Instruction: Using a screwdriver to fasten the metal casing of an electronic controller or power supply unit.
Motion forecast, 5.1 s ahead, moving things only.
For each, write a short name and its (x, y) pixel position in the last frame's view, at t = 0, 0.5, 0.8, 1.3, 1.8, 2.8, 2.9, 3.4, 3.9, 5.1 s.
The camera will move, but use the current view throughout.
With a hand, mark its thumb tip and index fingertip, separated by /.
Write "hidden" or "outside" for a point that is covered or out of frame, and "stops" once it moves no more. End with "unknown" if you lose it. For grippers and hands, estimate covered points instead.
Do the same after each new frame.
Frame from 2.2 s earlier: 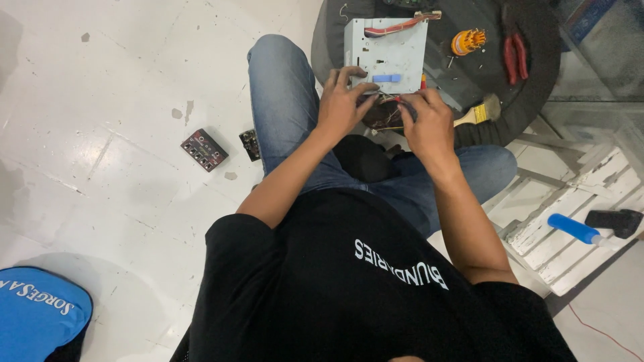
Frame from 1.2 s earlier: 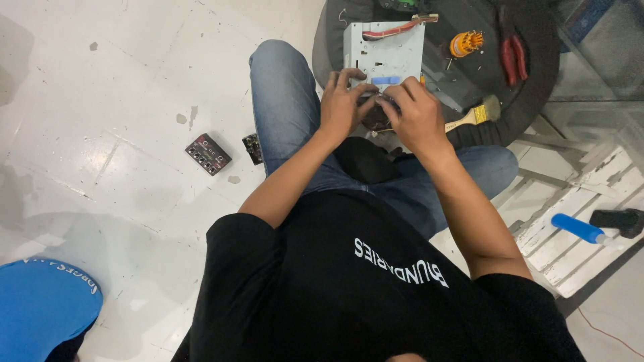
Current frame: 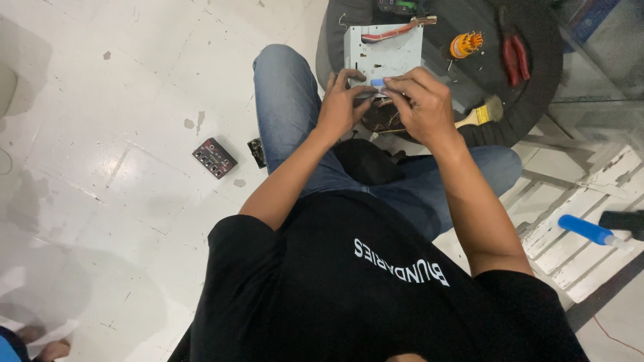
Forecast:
light grey metal power supply casing with wires: (383, 61) (385, 61) (385, 63) (386, 61) (385, 64) (387, 64) (389, 63) (385, 66) (396, 57) (398, 56)
small red-handled screwdriver: (406, 98) (407, 95) (416, 101) (412, 94) (420, 102) (410, 103) (412, 102) hidden hidden (407, 90)
left hand: (371, 102)/(373, 93) (372, 101)/(372, 90) (369, 102)/(376, 91) (369, 101)/(375, 90) (373, 102)/(377, 94) (386, 103)/(386, 85) (386, 100)/(385, 84) (385, 102)/(380, 76) (380, 65)/(349, 46) (387, 64)/(354, 46)
right hand: (385, 90)/(385, 84) (390, 84)/(389, 75) (404, 96)/(398, 81) (392, 89)/(400, 82) (399, 92)/(398, 86) (388, 96)/(395, 90) (389, 95)/(398, 91) (396, 94)/(396, 82) (400, 97)/(402, 90) (405, 89)/(425, 84)

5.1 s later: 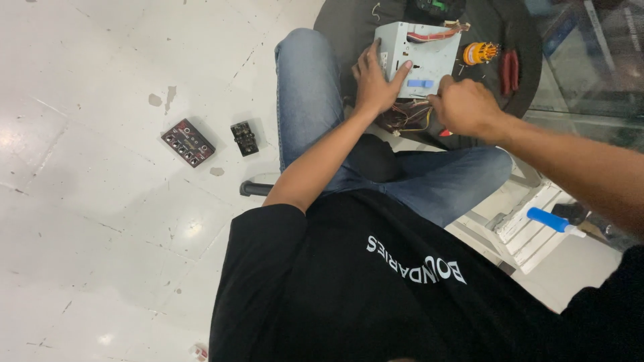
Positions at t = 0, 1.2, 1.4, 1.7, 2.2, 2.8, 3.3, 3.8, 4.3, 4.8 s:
light grey metal power supply casing with wires: (420, 61) (417, 68) (413, 68) (416, 72) (414, 76) (420, 71) stops
small red-handled screwdriver: (435, 99) (427, 107) (430, 109) (430, 108) (429, 107) (427, 105) (425, 103) (423, 101) (421, 98) hidden
left hand: (409, 67)/(375, 41) (407, 77)/(377, 48) (403, 78)/(374, 51) (405, 77)/(377, 50) (407, 68)/(378, 32) (424, 58)/(405, 20) (426, 59)/(405, 34) (427, 55)/(404, 44) (426, 52)/(406, 37) (427, 53)/(402, 31)
right hand: (434, 98)/(452, 95) (426, 107)/(444, 107) (427, 112)/(454, 101) (434, 111)/(436, 106) (434, 111)/(436, 103) (433, 104)/(448, 98) (437, 110)/(444, 108) (431, 108)/(435, 97) (436, 98)/(438, 111) (428, 107)/(431, 103)

